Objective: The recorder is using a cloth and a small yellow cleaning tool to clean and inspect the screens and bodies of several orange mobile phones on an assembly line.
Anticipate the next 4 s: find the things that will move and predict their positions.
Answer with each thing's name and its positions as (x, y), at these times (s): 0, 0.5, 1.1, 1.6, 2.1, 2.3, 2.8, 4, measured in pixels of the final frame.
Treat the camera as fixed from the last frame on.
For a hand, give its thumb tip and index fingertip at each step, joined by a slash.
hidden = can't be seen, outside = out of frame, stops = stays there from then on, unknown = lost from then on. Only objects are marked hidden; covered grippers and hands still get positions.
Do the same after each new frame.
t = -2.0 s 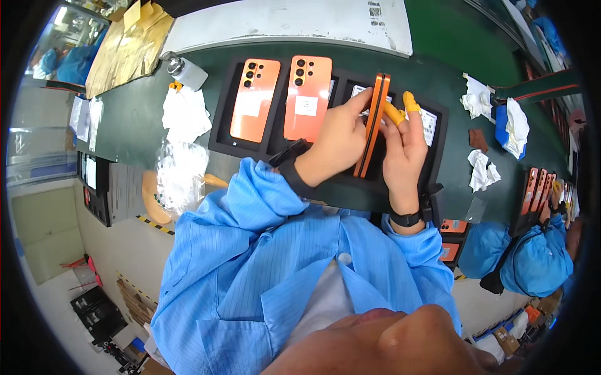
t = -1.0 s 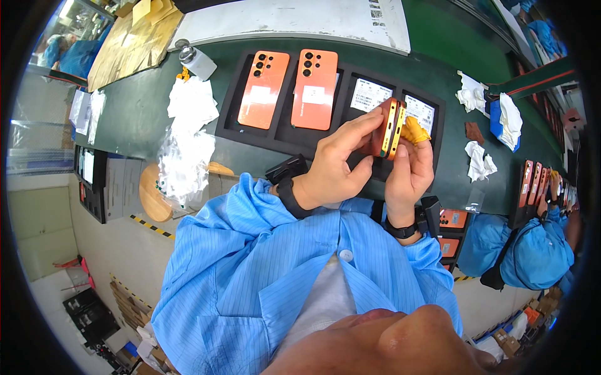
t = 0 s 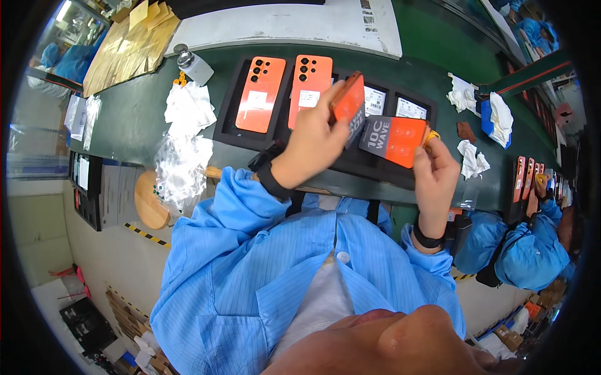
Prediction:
orange phone: (260, 95) (260, 95) (260, 95) (260, 95) (260, 95) (261, 97) (268, 101) (319, 115)
orange phone: (310, 89) (310, 89) (310, 89) (310, 89) (310, 89) (310, 89) (313, 88) (323, 112)
orange phone: (349, 106) (376, 83) (365, 95) stops
orange phone: (394, 140) (430, 93) (414, 108) stops
left hand: (345, 120)/(343, 85) (357, 97)/(383, 87) (392, 270)/(425, 257) (309, 230)/(321, 231) (292, 145)/(291, 139) (277, 127)/(270, 101) (268, 108)/(245, 78) (312, 106)/(312, 95)
right hand: (415, 148)/(415, 133) (440, 132)/(444, 119) (400, 143)/(395, 119) (363, 156)/(366, 138) (392, 161)/(391, 153) (363, 141)/(366, 118) (305, 126)/(312, 90) (327, 127)/(323, 110)

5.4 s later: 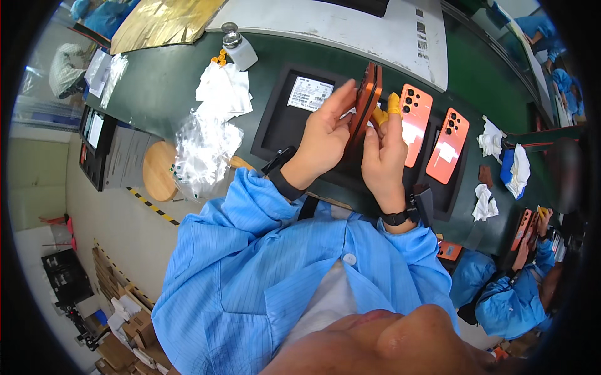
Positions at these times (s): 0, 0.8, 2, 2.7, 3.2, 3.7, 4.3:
orange phone: (362, 108) (360, 118) (362, 124) (371, 114) (358, 148) (349, 158) (345, 88)
orange phone: (372, 110) (370, 119) (369, 127) (384, 115) (369, 150) (357, 158) (364, 96)
left hand: (349, 127)/(354, 86) (349, 120)/(350, 94) (350, 130)/(361, 97) (359, 136)/(366, 98) (355, 135)/(358, 115) (355, 146)/(360, 128) (353, 91)/(346, 58)
right hand: (372, 127)/(388, 97) (381, 133)/(384, 110) (376, 132)/(385, 104) (386, 136)/(398, 109) (380, 147)/(387, 124) (362, 153)/(370, 133) (367, 89)/(376, 75)

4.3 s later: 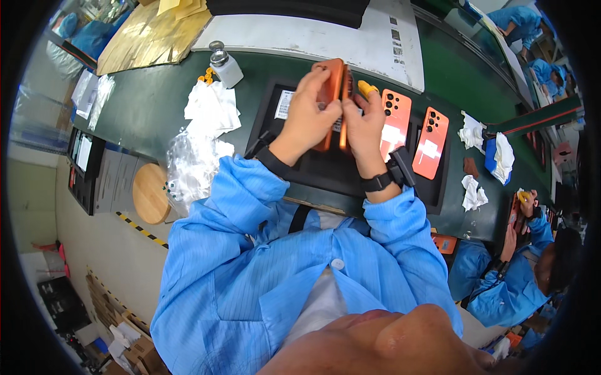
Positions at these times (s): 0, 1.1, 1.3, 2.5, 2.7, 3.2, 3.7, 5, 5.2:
orange phone: (328, 98) (292, 104) stops
clear plastic film: hidden hidden hidden (423, 136) (426, 140) (511, 109) (387, 143) (346, 124) (347, 124)
left hand: (336, 101)/(326, 70) (371, 207)/(385, 190) (366, 203)/(381, 186) (391, 204)/(409, 179) (398, 209)/(416, 180) (403, 210)/(418, 180) (382, 136)/(389, 134) (342, 126)/(342, 116) (342, 126)/(345, 117)
right hand: (348, 98)/(356, 84) (412, 179)/(417, 169) (406, 175)/(409, 166) (414, 160)/(415, 159) (421, 163)/(423, 162) (517, 106)/(513, 104) (399, 165)/(398, 155) (380, 166)/(378, 160) (380, 166)/(378, 160)

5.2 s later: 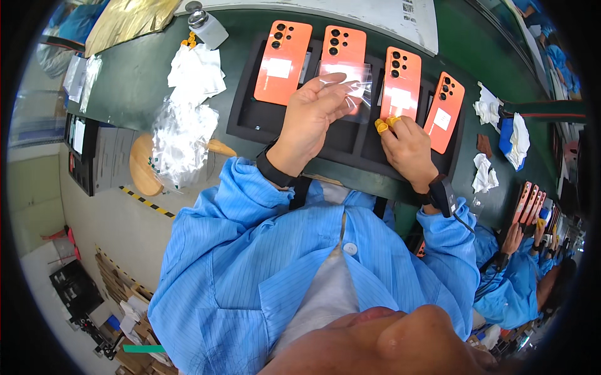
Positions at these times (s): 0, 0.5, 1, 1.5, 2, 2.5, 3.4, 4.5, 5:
clear plastic film: (347, 85) (363, 102) (362, 101) (362, 98) hidden hidden (256, 88) (299, 70) (305, 59)
clear plastic film: (401, 89) (401, 89) (401, 89) (401, 89) (400, 94) (475, 12) hidden hidden hidden
clear plastic film: hidden hidden hidden hidden hidden (337, 68) (337, 68) (346, 74) outside
left hand: (341, 86)/(345, 77) (360, 101)/(365, 95) (357, 100)/(362, 94) (357, 102)/(364, 93) (385, 146)/(386, 137) (380, 118)/(383, 123) (229, 89)/(220, 60) (339, 110)/(320, 57) (341, 102)/(315, 49)
right hand: (385, 135)/(383, 127) (385, 133)/(388, 128) (391, 132)/(392, 125) (386, 133)/(387, 127) (408, 107)/(406, 108) (502, 40)/(493, 31) (344, 102)/(344, 88) (358, 80)/(358, 82) outside

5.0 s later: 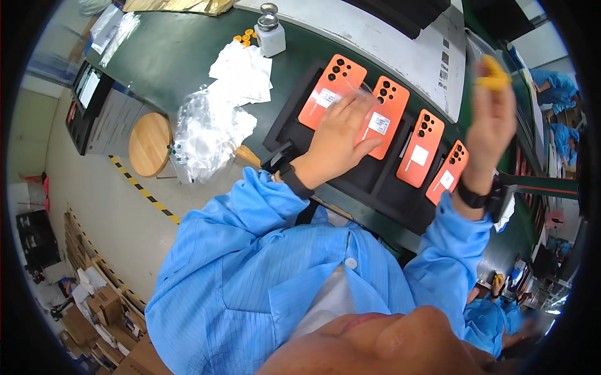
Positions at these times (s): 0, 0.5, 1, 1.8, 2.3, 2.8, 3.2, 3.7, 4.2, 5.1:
clear plastic film: (355, 98) (292, 110) (264, 108) (291, 108) (301, 89) (211, 140) (210, 145) hidden hidden hidden
clear plastic film: hidden (336, 93) (336, 93) (332, 99) (437, 15) hidden hidden hidden hidden hidden
left hand: (374, 146)/(368, 94) (277, 109)/(266, 77) (244, 103)/(235, 85) (309, 127)/(321, 110) (298, 118)/(309, 98) (189, 128)/(174, 99) (192, 128)/(177, 108) (192, 131)/(179, 99) (294, 136)/(306, 113) (407, 206)/(424, 192)
right hand: (479, 87)/(479, 77) (352, 100)/(348, 91) (310, 123)/(309, 114) (354, 91)/(349, 94) (447, 56)/(442, 40) (279, 177)/(276, 161) (339, 181)/(338, 176) (336, 183)/(339, 180) (448, 209)/(454, 207) (478, 186)/(484, 185)

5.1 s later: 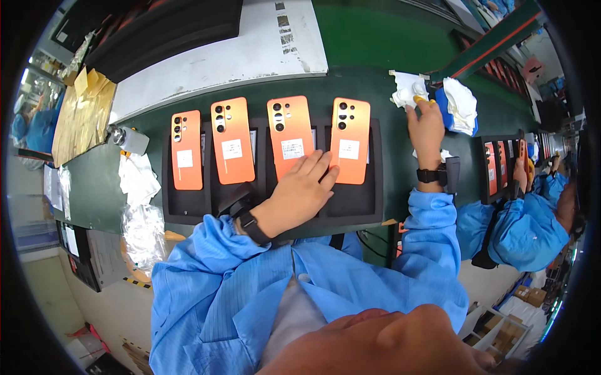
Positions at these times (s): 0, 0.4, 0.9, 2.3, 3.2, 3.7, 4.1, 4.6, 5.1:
white cleaning cloth: (408, 93) (410, 88) (332, 123) (422, 92) (317, 137) (320, 144) (318, 143) (333, 170) (355, 159)
left hand: (327, 191)/(335, 167) (334, 189)/(342, 162) (344, 193)/(360, 172) (341, 199)/(355, 177) (321, 135)/(335, 135) (320, 139)/(336, 122) (325, 152)/(333, 122) (316, 166)/(340, 132) (324, 148)/(327, 133)
right hand: (409, 106)/(416, 99) (413, 99)/(416, 97) (349, 131)/(350, 128) (434, 96)/(430, 93) (343, 158)/(345, 144) (339, 156)/(351, 132) (333, 162)/(338, 158) (375, 144)/(358, 143) (367, 157)/(367, 146)

